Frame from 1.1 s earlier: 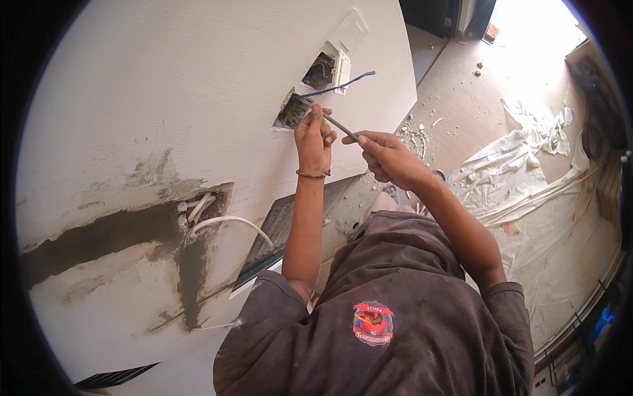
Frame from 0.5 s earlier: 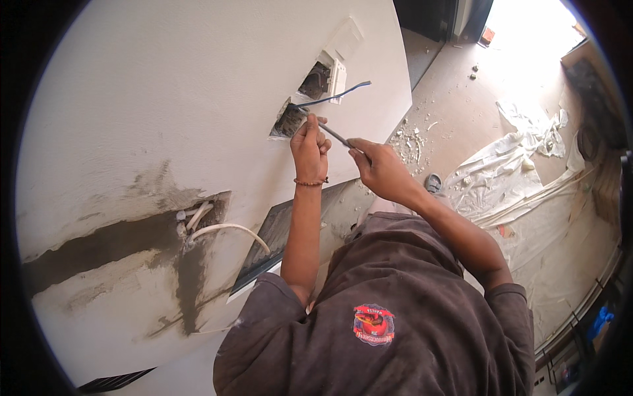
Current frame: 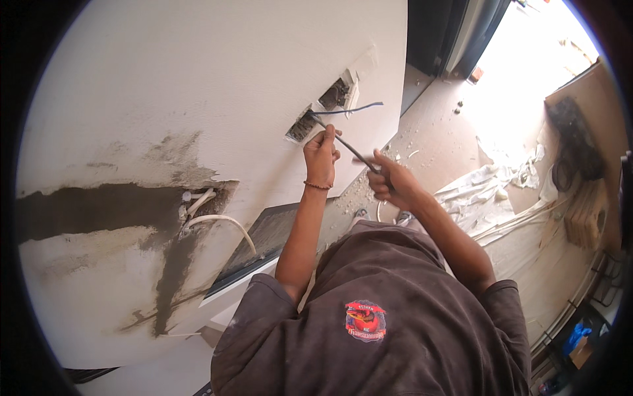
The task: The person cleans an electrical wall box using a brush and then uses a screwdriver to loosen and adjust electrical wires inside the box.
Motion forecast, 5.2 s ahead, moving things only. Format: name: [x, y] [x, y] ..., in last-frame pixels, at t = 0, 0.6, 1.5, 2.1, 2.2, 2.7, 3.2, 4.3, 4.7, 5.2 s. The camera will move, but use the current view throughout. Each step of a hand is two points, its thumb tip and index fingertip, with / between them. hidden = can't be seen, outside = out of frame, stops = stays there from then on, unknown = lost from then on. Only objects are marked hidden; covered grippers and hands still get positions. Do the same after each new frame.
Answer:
left hand: [329, 127]/[339, 135] [331, 125]/[344, 133] [335, 126]/[348, 130] [341, 130]/[352, 136] [339, 132]/[351, 137] [350, 136]/[360, 137] [358, 143]/[364, 144] [348, 139]/[351, 134] [317, 118]/[316, 125] [314, 115]/[313, 121]
right hand: [370, 158]/[356, 160] [379, 164]/[360, 174] [378, 168]/[379, 170] [384, 167]/[380, 176] [389, 167]/[381, 179] [390, 166]/[389, 173] [388, 165]/[384, 168] [388, 162]/[382, 163] [383, 164]/[380, 161] [379, 162]/[375, 158]

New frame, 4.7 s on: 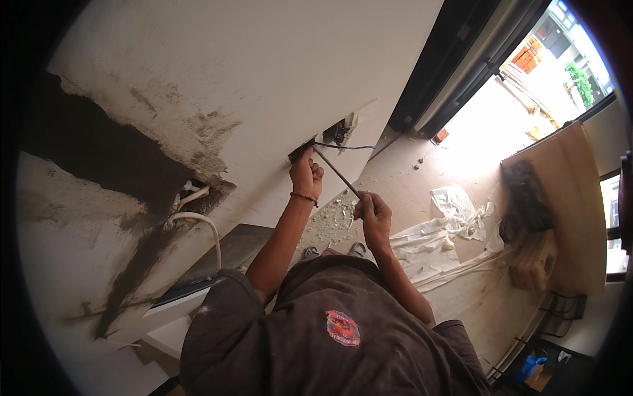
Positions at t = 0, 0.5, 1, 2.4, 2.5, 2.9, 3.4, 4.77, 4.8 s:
long metal chisel-like tool: [339, 175] [340, 178] [377, 206] [411, 241] [409, 239] [406, 238] [415, 209] outside outside
left hand: [311, 148]/[308, 154] [308, 145]/[306, 150] [304, 145]/[303, 149] [296, 146]/[304, 152] [297, 148]/[305, 152] [308, 150]/[311, 152] [368, 218]/[370, 223] outside/[353, 395] outside
right hand: [363, 199]/[359, 196] [361, 196]/[357, 193] [394, 223]/[391, 217] [420, 250]/[419, 246] [419, 249]/[418, 244] [416, 246]/[414, 243] [405, 235]/[401, 237] outside/[354, 393] outside/[353, 392]

